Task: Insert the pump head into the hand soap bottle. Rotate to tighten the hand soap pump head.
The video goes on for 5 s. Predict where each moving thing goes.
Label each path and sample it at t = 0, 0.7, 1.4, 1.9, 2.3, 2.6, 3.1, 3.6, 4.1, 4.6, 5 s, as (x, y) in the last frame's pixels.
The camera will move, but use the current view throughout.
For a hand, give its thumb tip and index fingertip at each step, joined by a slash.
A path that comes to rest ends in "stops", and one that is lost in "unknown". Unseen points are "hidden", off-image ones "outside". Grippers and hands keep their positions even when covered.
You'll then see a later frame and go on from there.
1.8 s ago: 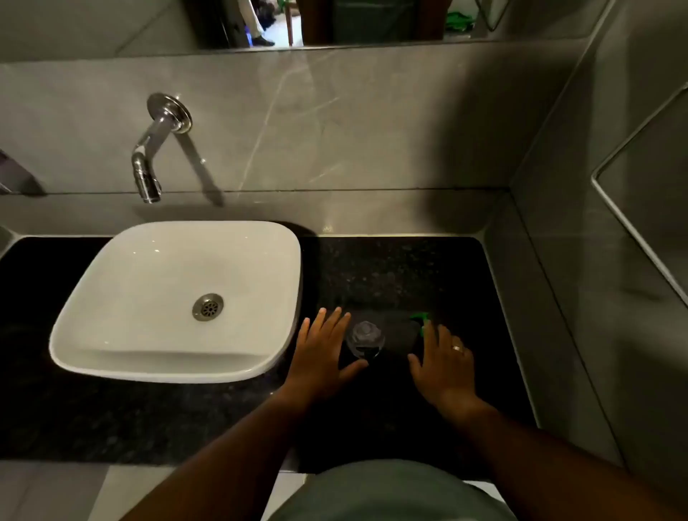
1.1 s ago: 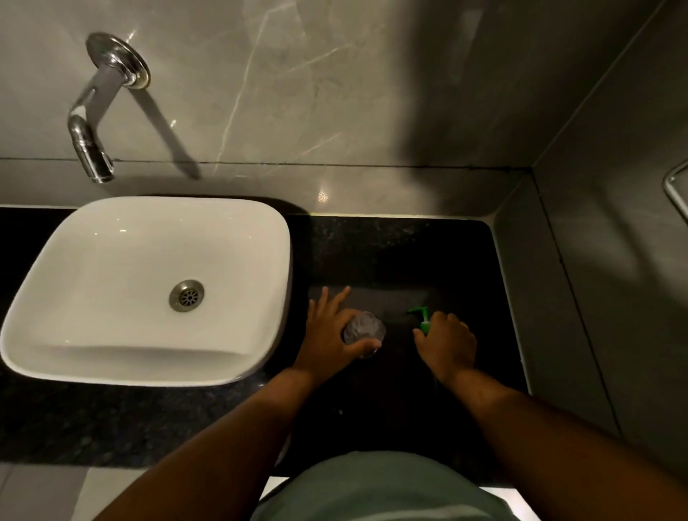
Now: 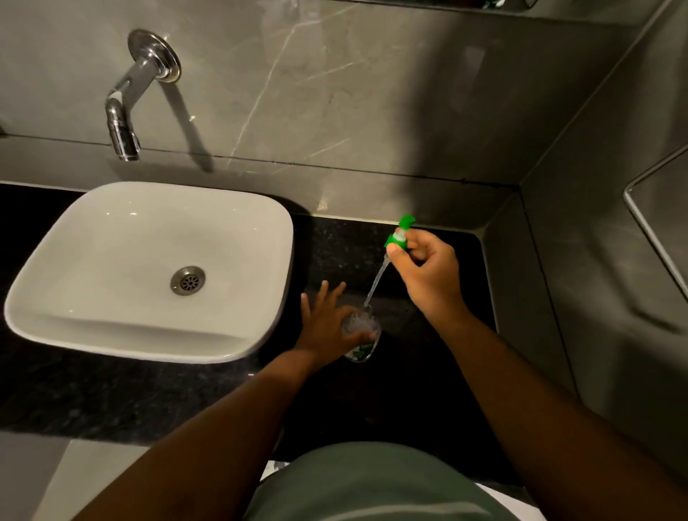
green soap pump head: (399, 236) (367, 293) (369, 295) (371, 297) (372, 298) (368, 297) (371, 297) (370, 289) (373, 290) (368, 293) (365, 291)
left hand: (375, 333)/(359, 314) (374, 330)/(361, 305) (377, 329)/(364, 300) (376, 332)/(361, 306) (377, 334)/(361, 307) (375, 330)/(359, 306) (376, 332)/(364, 305) (376, 321)/(367, 290) (371, 321)/(358, 302) (373, 327)/(368, 292) (373, 326)/(361, 302)
right hand: (390, 245)/(396, 233) (362, 305)/(364, 286) (355, 308)/(368, 300) (352, 311)/(370, 297) (351, 309)/(369, 292) (362, 313)/(365, 294) (357, 308)/(360, 289) (359, 301)/(354, 295) (355, 297)/(363, 306) (359, 307)/(352, 296) (357, 305)/(353, 297)

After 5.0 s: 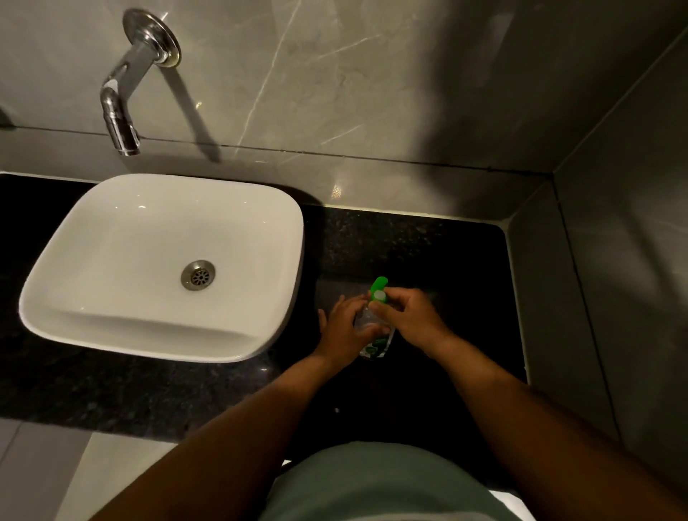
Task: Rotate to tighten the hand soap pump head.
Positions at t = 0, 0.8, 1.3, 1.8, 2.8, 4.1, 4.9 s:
green soap pump head: (378, 291) (374, 293) (375, 292) (375, 293) (374, 292) (374, 329) (381, 339)
left hand: (387, 326)/(375, 300) (386, 328)/(372, 303) (387, 329)/(374, 301) (386, 330)/(376, 299) (375, 329)/(366, 305) (383, 357)/(373, 323) (382, 358)/(374, 329)
right hand: (371, 305)/(366, 296) (370, 305)/(370, 294) (370, 304)/(371, 293) (366, 309)/(362, 296) (363, 301)/(374, 293) (370, 335)/(374, 316) (384, 335)/(368, 349)

